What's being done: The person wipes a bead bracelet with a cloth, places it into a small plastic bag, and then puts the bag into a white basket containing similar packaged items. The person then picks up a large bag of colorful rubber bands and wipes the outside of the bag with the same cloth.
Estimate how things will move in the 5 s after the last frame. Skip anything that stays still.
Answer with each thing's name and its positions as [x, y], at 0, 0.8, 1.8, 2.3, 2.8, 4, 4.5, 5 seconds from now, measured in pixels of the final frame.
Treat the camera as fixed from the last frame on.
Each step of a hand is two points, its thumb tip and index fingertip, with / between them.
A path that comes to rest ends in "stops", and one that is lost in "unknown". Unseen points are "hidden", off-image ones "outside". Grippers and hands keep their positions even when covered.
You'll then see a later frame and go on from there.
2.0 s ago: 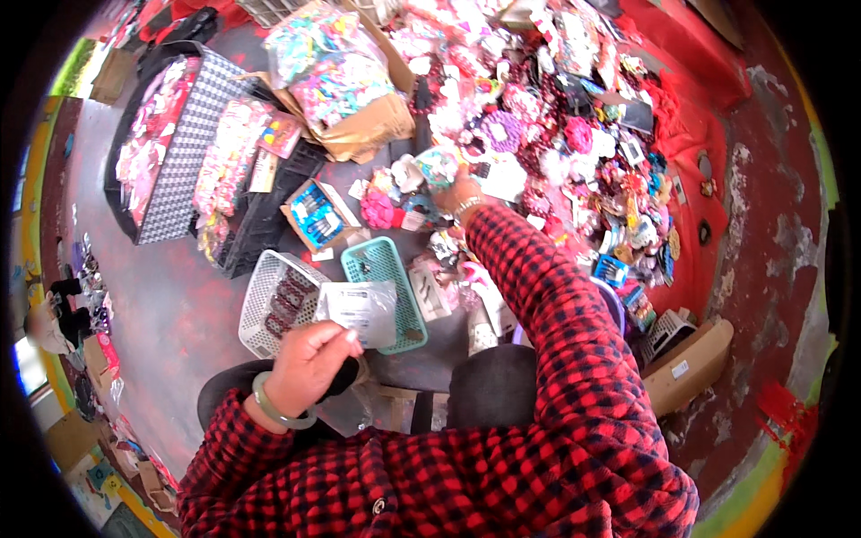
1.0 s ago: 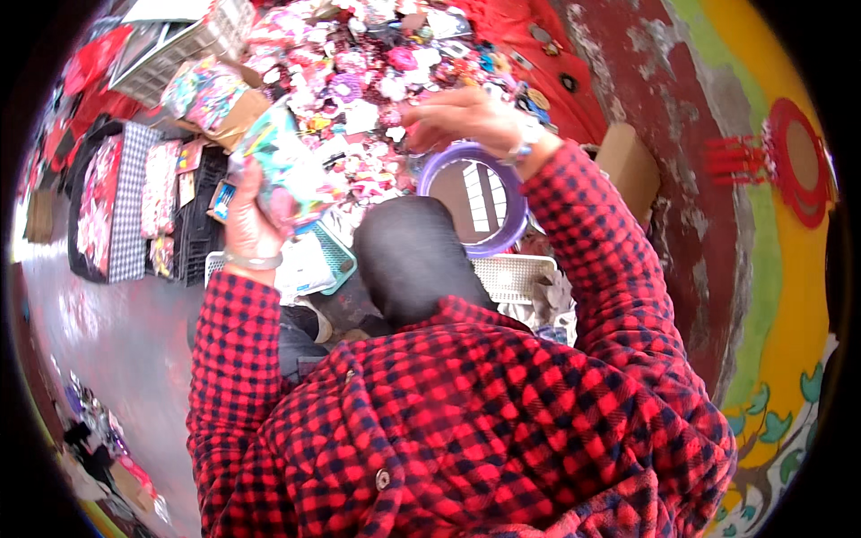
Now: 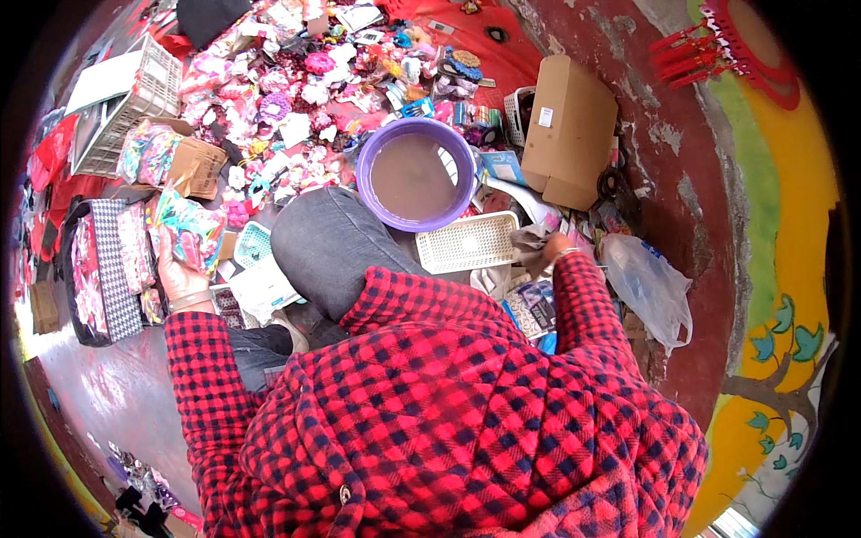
large bag of colorful rubber bands: [188, 231] [163, 250] [118, 326] [117, 314] [154, 257] [174, 249] [187, 255] [158, 263]
gray cloth: [525, 250] [106, 327] [205, 206] [142, 153] [123, 212] [122, 222] [132, 247] [111, 260]
left hand: [162, 229]/[172, 216] [142, 261]/[153, 246] [102, 340]/[103, 314] [97, 330]/[100, 303] [139, 259]/[144, 246] [167, 243]/[165, 227] [184, 249]/[183, 237] [146, 251]/[148, 240]
right hand: [545, 247]/[545, 243] [122, 238]/[128, 251] [239, 238]/[239, 221] [154, 115]/[153, 113] [125, 172]/[125, 168] [142, 188]/[139, 192] [157, 195]/[173, 204] [141, 245]/[146, 234]

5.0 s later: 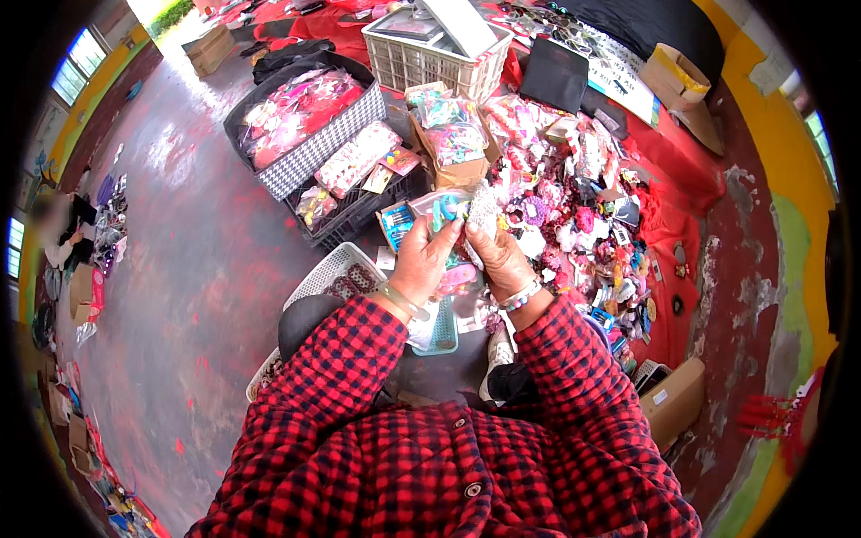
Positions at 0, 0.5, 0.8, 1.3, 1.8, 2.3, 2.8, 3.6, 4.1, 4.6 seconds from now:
large bag of colorful rubber bands: [447, 239] [436, 210] [420, 211] [430, 199] [476, 265] [428, 214] [439, 222] [470, 256] [453, 225] [469, 249]
gray cloth: [480, 215] [479, 223] [450, 227] [473, 230] [502, 197] [467, 227] [494, 209] [481, 214] [521, 216] [502, 217]
left hand: [455, 223]/[457, 215] [416, 197]/[424, 191] [422, 212]/[449, 205] [413, 202]/[449, 200] [470, 245]/[479, 226] [406, 199]/[438, 195] [430, 205]/[446, 198] [488, 265]/[492, 235] [459, 234]/[463, 206] [479, 257]/[486, 229]
right hand: [474, 224]/[460, 208] [467, 235]/[456, 224] [442, 253]/[454, 221] [466, 248]/[461, 206] [501, 199]/[472, 204] [456, 229]/[443, 227] [475, 212]/[477, 231] [484, 219]/[481, 200] [548, 181]/[522, 181] [500, 209]/[482, 206]

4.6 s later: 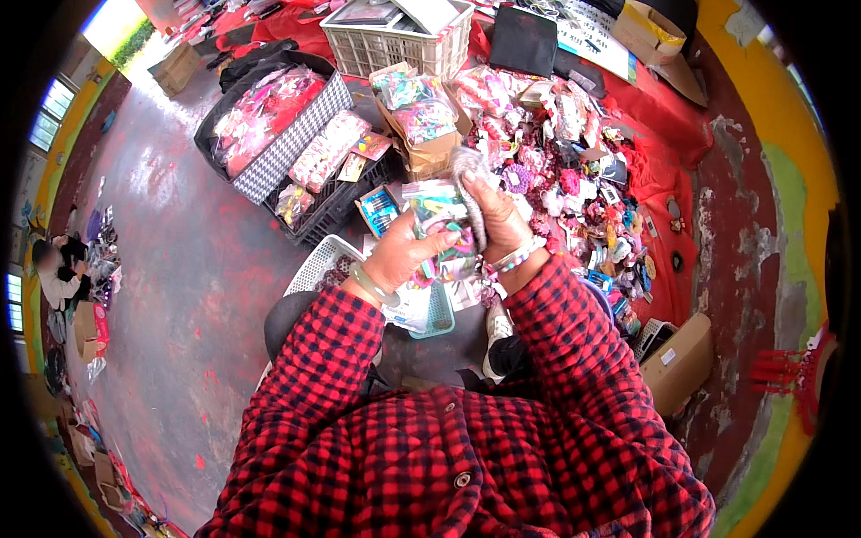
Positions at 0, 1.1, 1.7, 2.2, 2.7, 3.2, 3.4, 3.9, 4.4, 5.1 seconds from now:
large bag of colorful rubber bands: [440, 226] [397, 198] [385, 176] [431, 193] [382, 189] [400, 204] [408, 210] [428, 226] [432, 263] [440, 250]
gray cloth: [470, 188] [447, 209] [449, 206] [473, 211] [438, 197] [402, 228] [399, 223] [477, 190] [436, 195] [463, 197]
left hand: [451, 232]/[456, 202] [400, 188]/[406, 177] [388, 182]/[387, 166] [433, 195]/[433, 175] [347, 178]/[397, 171] [420, 224]/[403, 178] [424, 206]/[432, 186] [397, 193]/[442, 193] [441, 245]/[456, 221] [459, 257]/[466, 234]
right hand: [466, 180]/[449, 179] [426, 204]/[423, 195] [483, 175]/[438, 164] [487, 174]/[458, 174] [408, 241]/[401, 213] [403, 262]/[392, 201] [415, 225]/[413, 173] [494, 157]/[454, 164] [436, 220]/[429, 212] [446, 190]/[456, 205]

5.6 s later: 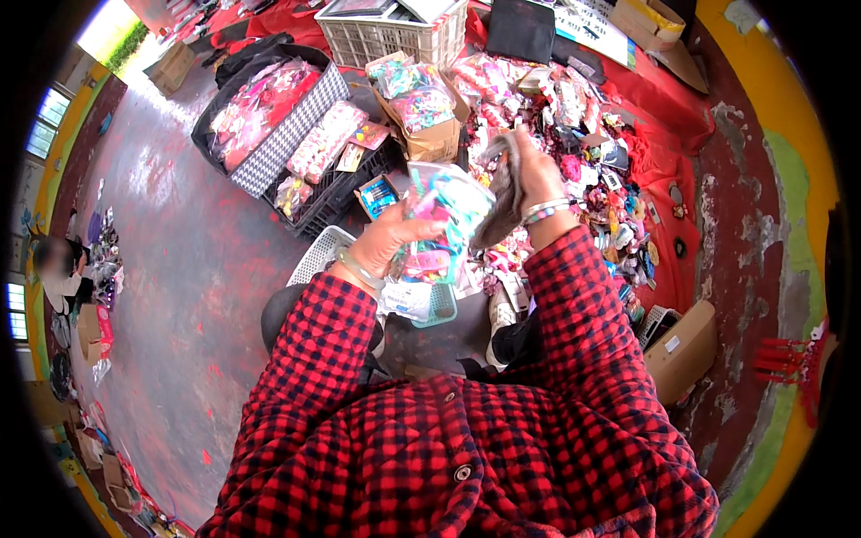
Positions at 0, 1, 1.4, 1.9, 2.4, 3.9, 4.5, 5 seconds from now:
large bag of colorful rubber bands: [441, 222] [435, 200] [427, 201] [408, 186] [370, 182] [454, 198] [420, 188] [428, 187]
gray cloth: [502, 195] [461, 238] [459, 232] [478, 166] [408, 184] [471, 275] [494, 188] [388, 212]
left hand: [438, 226]/[443, 203] [445, 218]/[449, 196] [441, 200]/[442, 180] [386, 170]/[396, 159] [351, 165]/[362, 159] [443, 202]/[447, 172] [404, 179]/[419, 171] [415, 192]/[429, 168]
right hand: [506, 145]/[506, 142] [465, 154]/[440, 168] [472, 155]/[455, 162] [509, 135]/[475, 134] [408, 224]/[404, 185] [473, 173]/[449, 187] [517, 135]/[488, 133] [409, 224]/[405, 181]

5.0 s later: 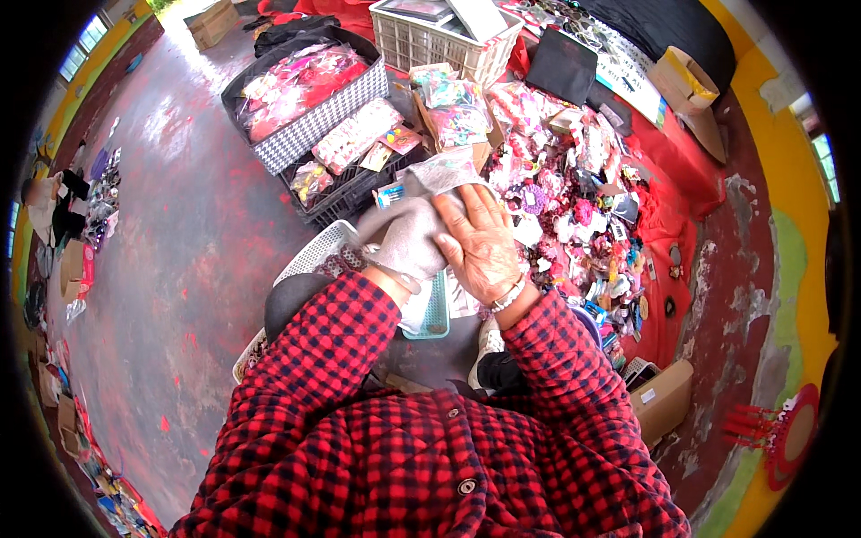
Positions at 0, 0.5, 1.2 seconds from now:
large bag of colorful rubber bands: [467, 207] [473, 207] [414, 173]
gray cloth: [424, 222] [509, 223] [459, 201]
left hand: [454, 209]/[471, 188] [472, 229]/[474, 194] [444, 190]/[440, 167]
right hand: [441, 239]/[447, 196] [492, 198]/[487, 187] [487, 204]/[466, 199]

